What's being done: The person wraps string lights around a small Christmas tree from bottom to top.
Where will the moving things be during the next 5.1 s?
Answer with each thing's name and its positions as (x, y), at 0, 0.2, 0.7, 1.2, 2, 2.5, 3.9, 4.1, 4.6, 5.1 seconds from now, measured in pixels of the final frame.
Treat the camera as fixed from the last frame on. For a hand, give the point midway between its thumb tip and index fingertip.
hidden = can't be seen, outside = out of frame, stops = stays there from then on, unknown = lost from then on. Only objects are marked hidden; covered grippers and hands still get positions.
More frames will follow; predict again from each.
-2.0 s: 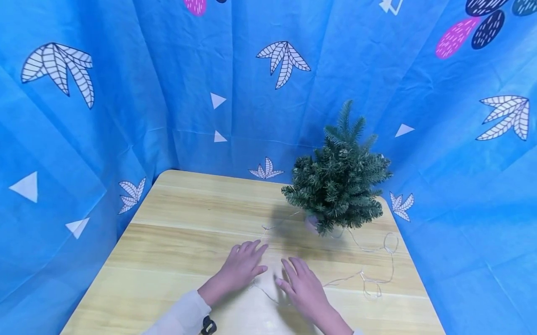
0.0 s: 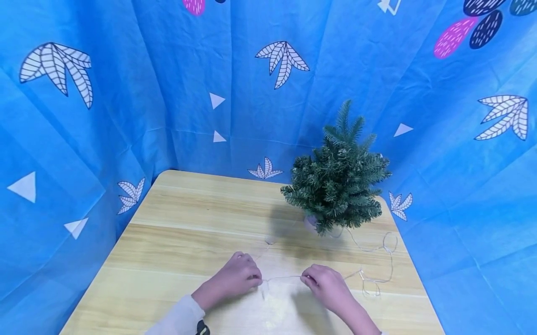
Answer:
white string lights: (289, 277) (289, 271) (296, 255) (307, 245) (313, 238) (316, 233) (353, 207) (362, 208) (382, 206) (390, 207)
left hand: (258, 283) (253, 275) (246, 262) (243, 260) (239, 238) (241, 216) (274, 178) (280, 179) (295, 183) (304, 185)
right hand: (298, 282) (306, 273) (319, 258) (335, 249) (354, 242) (359, 239) (402, 225) (412, 224) (435, 219) (447, 216)

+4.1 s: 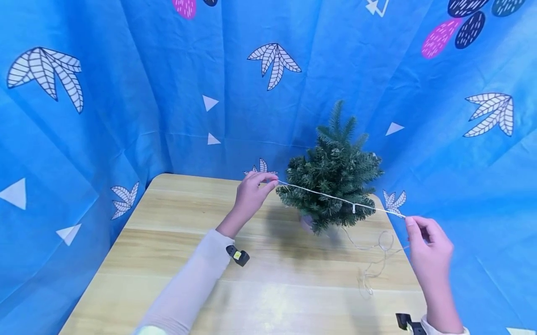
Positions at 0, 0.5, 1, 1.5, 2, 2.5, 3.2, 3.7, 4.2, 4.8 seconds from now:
white string lights: (354, 205) (372, 203) (381, 203) (378, 207) (377, 205) (403, 207) (400, 210) (403, 206) (404, 206) (407, 210)
left hand: (275, 180) (290, 184) (298, 185) (300, 184) (363, 196) (398, 209) (390, 210) (389, 213) (387, 214) (387, 226)
right hand: (405, 221) (427, 215) (438, 212) (432, 212) (423, 212) (416, 216) (413, 214) (423, 200) (431, 195) (446, 181)

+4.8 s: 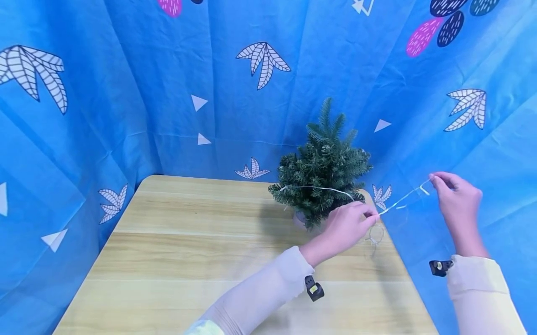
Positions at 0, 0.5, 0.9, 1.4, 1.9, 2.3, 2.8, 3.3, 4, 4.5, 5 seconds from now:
white string lights: (396, 204) (405, 205) (406, 198) (405, 191) (402, 190) (400, 192) (401, 187) (411, 157) (418, 148) (418, 138) (407, 132)
left hand: (377, 220) (384, 232) (380, 237) (373, 237) (367, 233) (364, 233) (390, 199) (411, 159) (415, 150) (410, 133) (397, 120)
right hand: (432, 175) (438, 161) (438, 150) (436, 137) (446, 122) (445, 120) (428, 135) (413, 145) (423, 138) (428, 153) (419, 171)

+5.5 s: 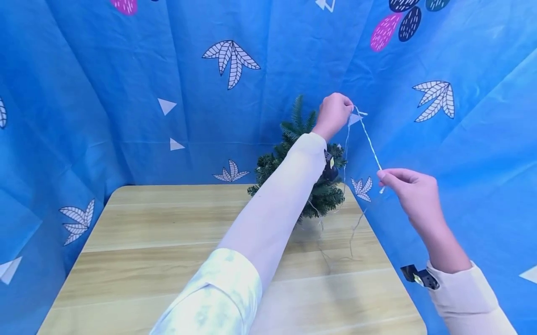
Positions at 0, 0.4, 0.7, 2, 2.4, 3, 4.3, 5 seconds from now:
white string lights: (362, 123) (353, 125) (350, 123) (374, 154) (372, 152) (371, 135) (337, 124) (316, 138)
left hand: (350, 108) (339, 104) (332, 104) (376, 145) (375, 146) (371, 132) (323, 75) (285, 80)
right hand: (378, 172) (372, 177) (375, 172) (378, 156) (376, 154) (379, 160) (344, 191) (337, 199)

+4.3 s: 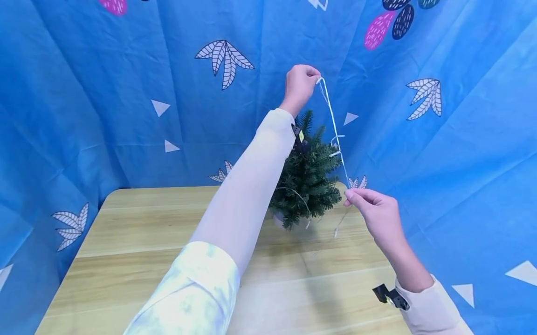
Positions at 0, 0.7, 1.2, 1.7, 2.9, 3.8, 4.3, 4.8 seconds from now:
white string lights: (334, 126) (313, 140) (297, 144) (285, 155) (287, 161) (302, 159) (301, 178) (300, 178)
left hand: (318, 75) (279, 81) (256, 93) (242, 113) (225, 134) (235, 141) (246, 162) (255, 168)
right hand: (343, 193) (336, 202) (333, 204) (326, 207) (339, 200) (387, 181) (411, 185) (431, 184)

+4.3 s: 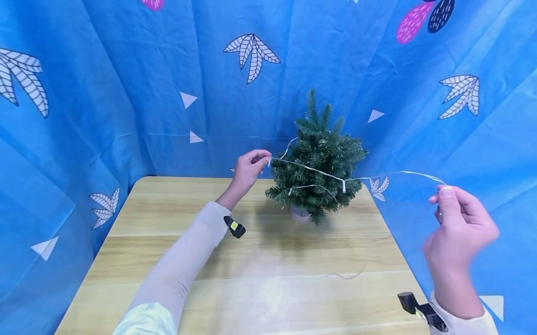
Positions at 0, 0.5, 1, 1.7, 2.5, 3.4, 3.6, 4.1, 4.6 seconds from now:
white string lights: (323, 173) (322, 173) (331, 184) (339, 193) (344, 157) (365, 149) (368, 148) (395, 139) (396, 146)
left hand: (268, 156) (276, 161) (310, 161) (374, 169) (375, 127) (395, 120) (395, 125) (386, 132) (396, 135)
right hand: (440, 186) (462, 185) (428, 180) (385, 173) (377, 189) (395, 200) (402, 197) (419, 176) (429, 162)

